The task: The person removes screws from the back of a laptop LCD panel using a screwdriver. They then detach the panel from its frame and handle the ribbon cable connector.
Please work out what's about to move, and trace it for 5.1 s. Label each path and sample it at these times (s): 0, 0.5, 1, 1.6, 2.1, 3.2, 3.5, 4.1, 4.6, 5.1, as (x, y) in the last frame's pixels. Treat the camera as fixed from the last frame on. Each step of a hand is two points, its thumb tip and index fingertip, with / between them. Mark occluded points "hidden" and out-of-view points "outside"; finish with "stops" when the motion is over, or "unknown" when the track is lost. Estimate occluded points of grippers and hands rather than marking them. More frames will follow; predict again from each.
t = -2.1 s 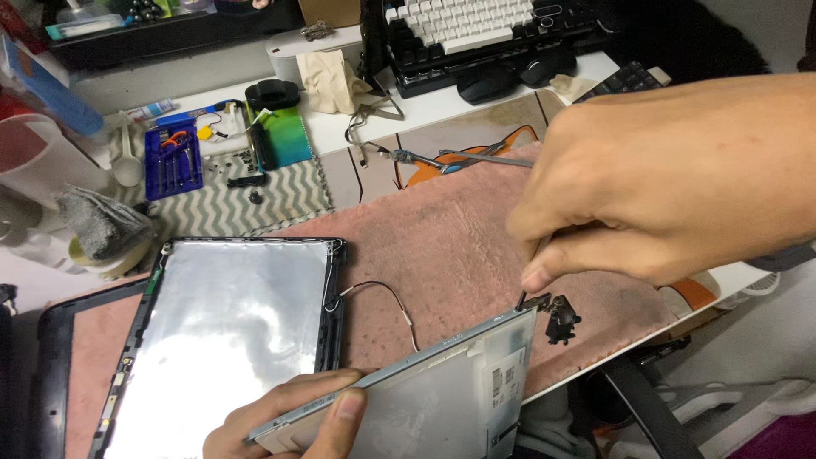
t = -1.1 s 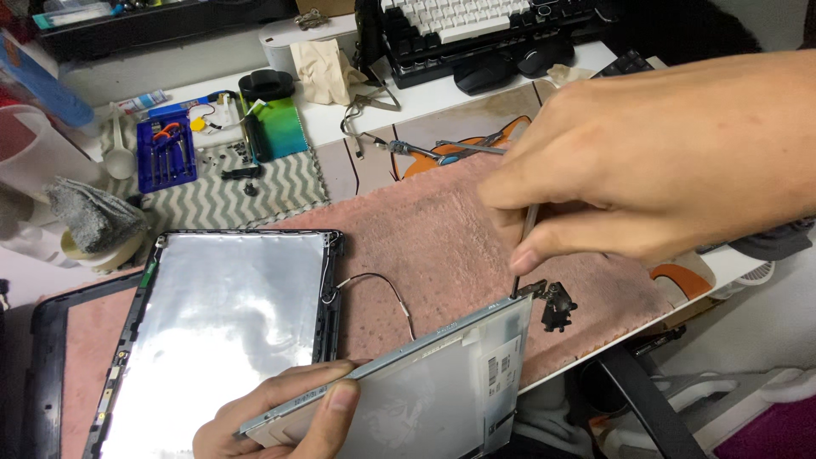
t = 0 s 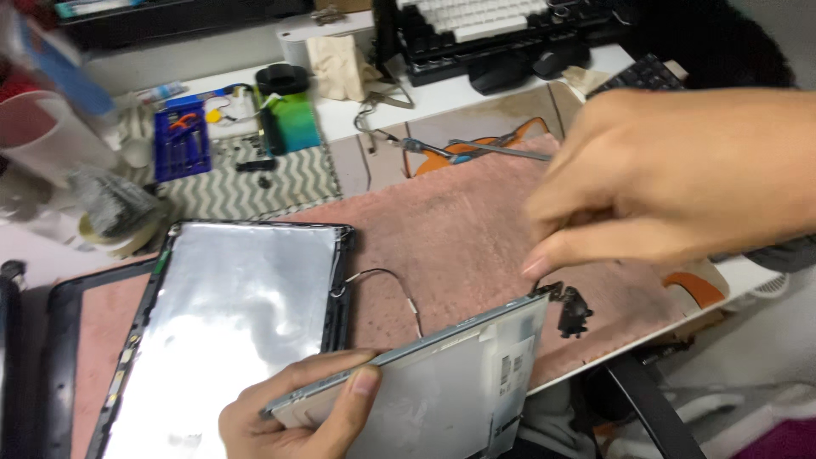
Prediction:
laptop LCD panel: (440, 395) (415, 402) (397, 385) (376, 383) (377, 384) (381, 413) (378, 417) (368, 432) (379, 441) (367, 437)
silver precision screwdriver: (541, 261) (330, 131) (280, 167) (275, 173) (260, 181) (281, 173) (283, 172) (306, 155) (347, 181) (368, 190)
left hand: (374, 370)/(369, 361) (355, 378)/(327, 338) (322, 392)/(317, 365) (307, 396)/(296, 383) (306, 398)/(297, 384) (308, 399)/(310, 376) (307, 402)/(310, 377) (301, 409)/(305, 388) (304, 405)/(313, 376) (301, 404)/(311, 379)
right hand: (532, 280)/(579, 261) (346, 149)/(310, 124) (268, 185)/(260, 177) (264, 187)/(255, 182) (250, 194)/(244, 190) (287, 185)/(292, 179) (288, 180)/(300, 177) (286, 175)/(299, 178) (337, 209)/(340, 211) (365, 216)/(358, 211)

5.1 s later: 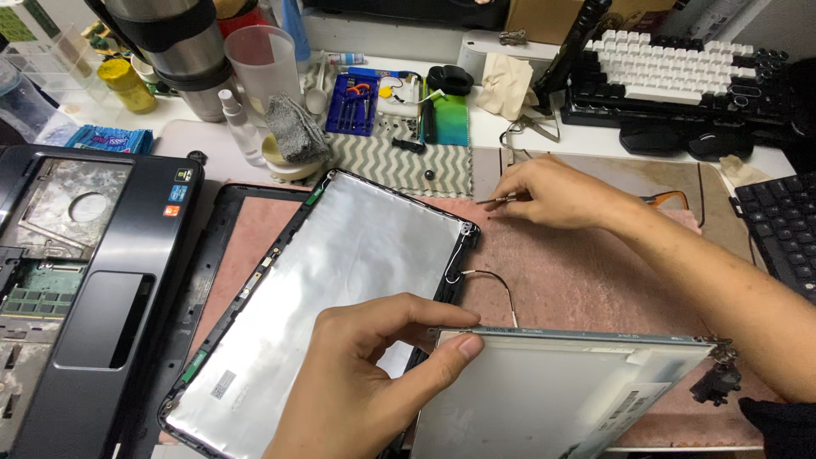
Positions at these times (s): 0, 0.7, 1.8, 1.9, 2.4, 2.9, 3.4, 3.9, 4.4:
laptop LCD panel: (542, 398) (539, 425) stops
silver precision screwdriver: (506, 199) (506, 235) (518, 203) (524, 206) (512, 263) (526, 243) (514, 224) (518, 254) (512, 260)
tiny screw: hidden hidden (447, 281) (448, 282) (456, 292) (462, 300) (463, 295) (474, 327) (468, 327)
left hand: (473, 349)/(477, 333) (443, 302)/(460, 284) (433, 299)/(448, 292) (433, 298)/(451, 293) (451, 309)/(461, 299) (459, 315)/(468, 308) (461, 312)/(473, 300) (479, 352)/(486, 318) (476, 345)/(475, 328)
right hand: (495, 220)/(488, 214) (463, 279)/(460, 258) (540, 232)/(497, 226) (547, 233)/(500, 217) (522, 278)/(504, 261) (508, 275)/(499, 220) (492, 268)/(482, 199) (500, 280)/(480, 222) (492, 293)/(477, 237)

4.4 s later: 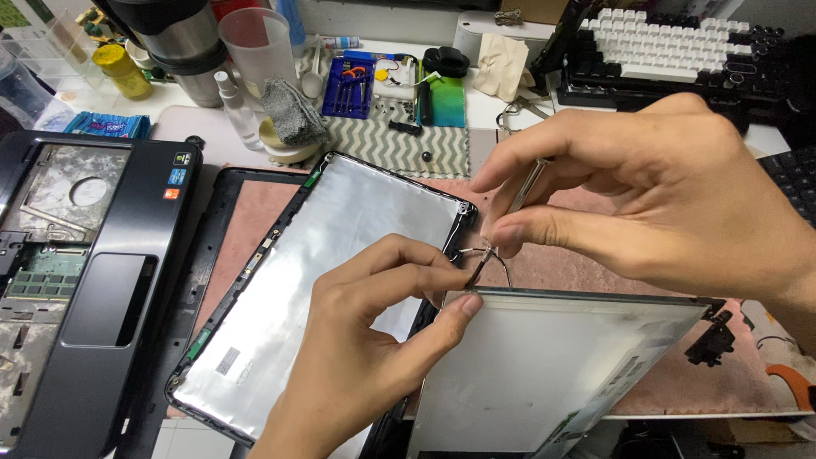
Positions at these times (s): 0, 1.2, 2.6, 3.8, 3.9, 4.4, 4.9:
silver precision screwdriver: (510, 217) (473, 271) (492, 225) (492, 232) (489, 234) stops
left hand: (476, 306)/(475, 290) (474, 315)/(468, 303) (477, 316)/(468, 308) (475, 319)/(467, 311) (476, 320)/(468, 311) stops
right hand: (491, 250)/(476, 196) (478, 279)/(485, 257) (475, 269)/(484, 250) (496, 226)/(475, 222) (491, 235)/(472, 227) (466, 245)/(474, 228) (467, 246)/(471, 236)

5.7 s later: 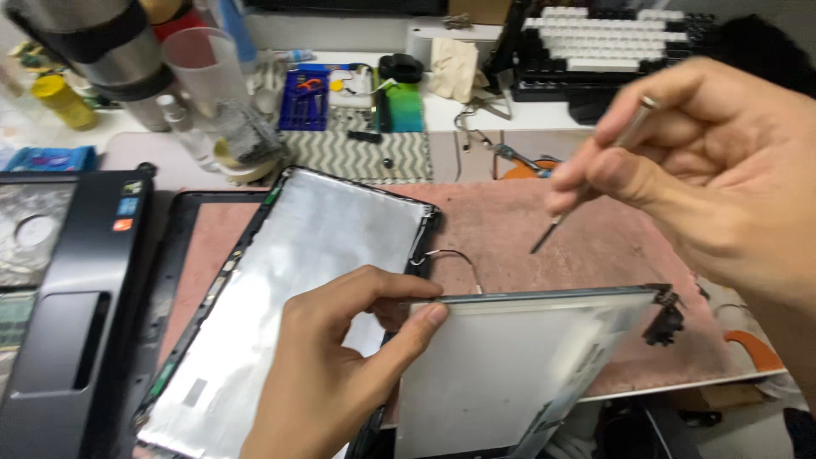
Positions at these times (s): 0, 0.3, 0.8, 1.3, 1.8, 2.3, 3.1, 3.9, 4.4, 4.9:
laptop LCD panel: (504, 376) (517, 370) (528, 364) (525, 370) (526, 377) (532, 373) (530, 419) (686, 315) (598, 306) (470, 302)
silver precision screwdriver: (595, 172) (688, 203) (687, 222) (679, 228) (680, 237) (692, 218) (550, 324) hidden hidden (702, 415)
left hand: (438, 315)/(439, 310) (441, 312)/(437, 306) (438, 311)/(433, 305) (443, 317)/(437, 311) (448, 319)/(444, 315) (445, 316)/(446, 309) (480, 347)/(481, 337) (414, 349)/(464, 285) (393, 293)/(408, 261) (253, 304)/(270, 267)
right hand: (588, 166)/(595, 152) (686, 193)/(702, 177) (681, 209)/(697, 197) (665, 221)/(688, 211) (663, 235)/(686, 227) (685, 205)/(699, 194) (533, 340)/(539, 348) outside outside/(788, 301) (644, 409)/(619, 401)

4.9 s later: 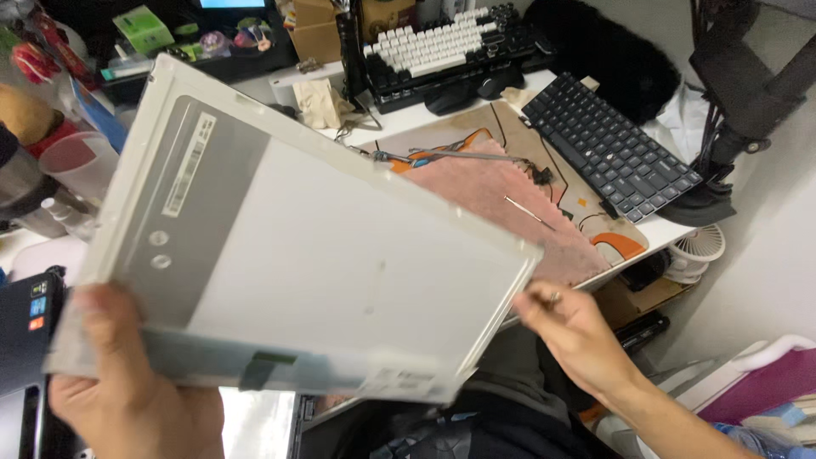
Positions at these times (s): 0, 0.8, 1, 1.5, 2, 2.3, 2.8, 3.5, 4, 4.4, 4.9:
laptop LCD panel: (300, 255) (398, 340) (410, 337) (444, 316) (441, 313) (434, 322) (404, 321) stops
silver precision screwdriver: (555, 296) (530, 164) (506, 147) (504, 130) (503, 112) (547, 60) (471, 130) (450, 163) (499, 149) (513, 174) (526, 188)
long metal hinge bracket: (474, 156) (474, 156) (463, 151) (457, 155) (534, 150) (523, 89) (449, 100) (396, 179) (383, 192) (378, 209) (376, 219)
left hand: (99, 296)/(132, 281) (322, 290)/(317, 316) (342, 288)/(337, 306) (369, 283)/(366, 284) (355, 289)/(357, 284) (347, 287)/(351, 295) (275, 268)/(286, 230) (259, 258)/(285, 262) (251, 262)/(277, 276) (253, 264)/(266, 289) (245, 259)/(258, 285)
right hand: (515, 309)/(500, 311) (519, 185)/(514, 180) (495, 164)/(493, 155) (469, 164)/(465, 151) (508, 124)/(501, 113) (514, 73)/(533, 52) (398, 114)/(418, 111) (389, 195)/(384, 184) (459, 155)/(442, 150) (457, 172)/(451, 163) (464, 187)/(460, 180)

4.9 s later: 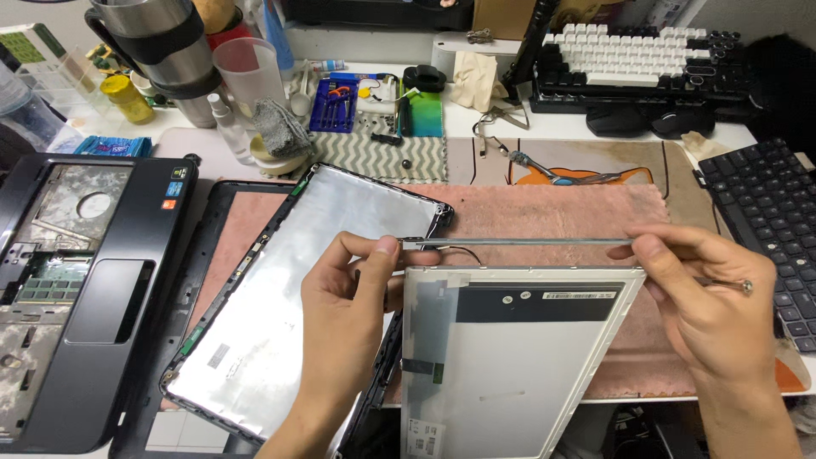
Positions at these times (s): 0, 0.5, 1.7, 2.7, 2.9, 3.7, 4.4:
laptop LCD panel: (504, 360) (504, 360) (509, 354) (508, 359) (512, 357) (522, 328) (515, 339)
silver precision screwdriver: (732, 286) (732, 297) (726, 309) (746, 323) (740, 296) (474, 196) (477, 196)
long metal hinge bracket: (516, 241) (527, 255) (524, 271) (529, 278) (527, 284) (533, 268) (538, 274)
left hand: (392, 245)/(393, 275) (397, 259)/(400, 276) (392, 274)/(402, 271) (444, 289)/(443, 276) (440, 286)/(441, 284) (440, 287)/(442, 282) (424, 288)/(435, 293)
right hand: (640, 248)/(636, 239) (657, 261)/(656, 245) (667, 280)/(663, 268) (658, 286)/(646, 277) (672, 289)/(643, 278) (462, 206)/(460, 204) (469, 211)/(473, 209)

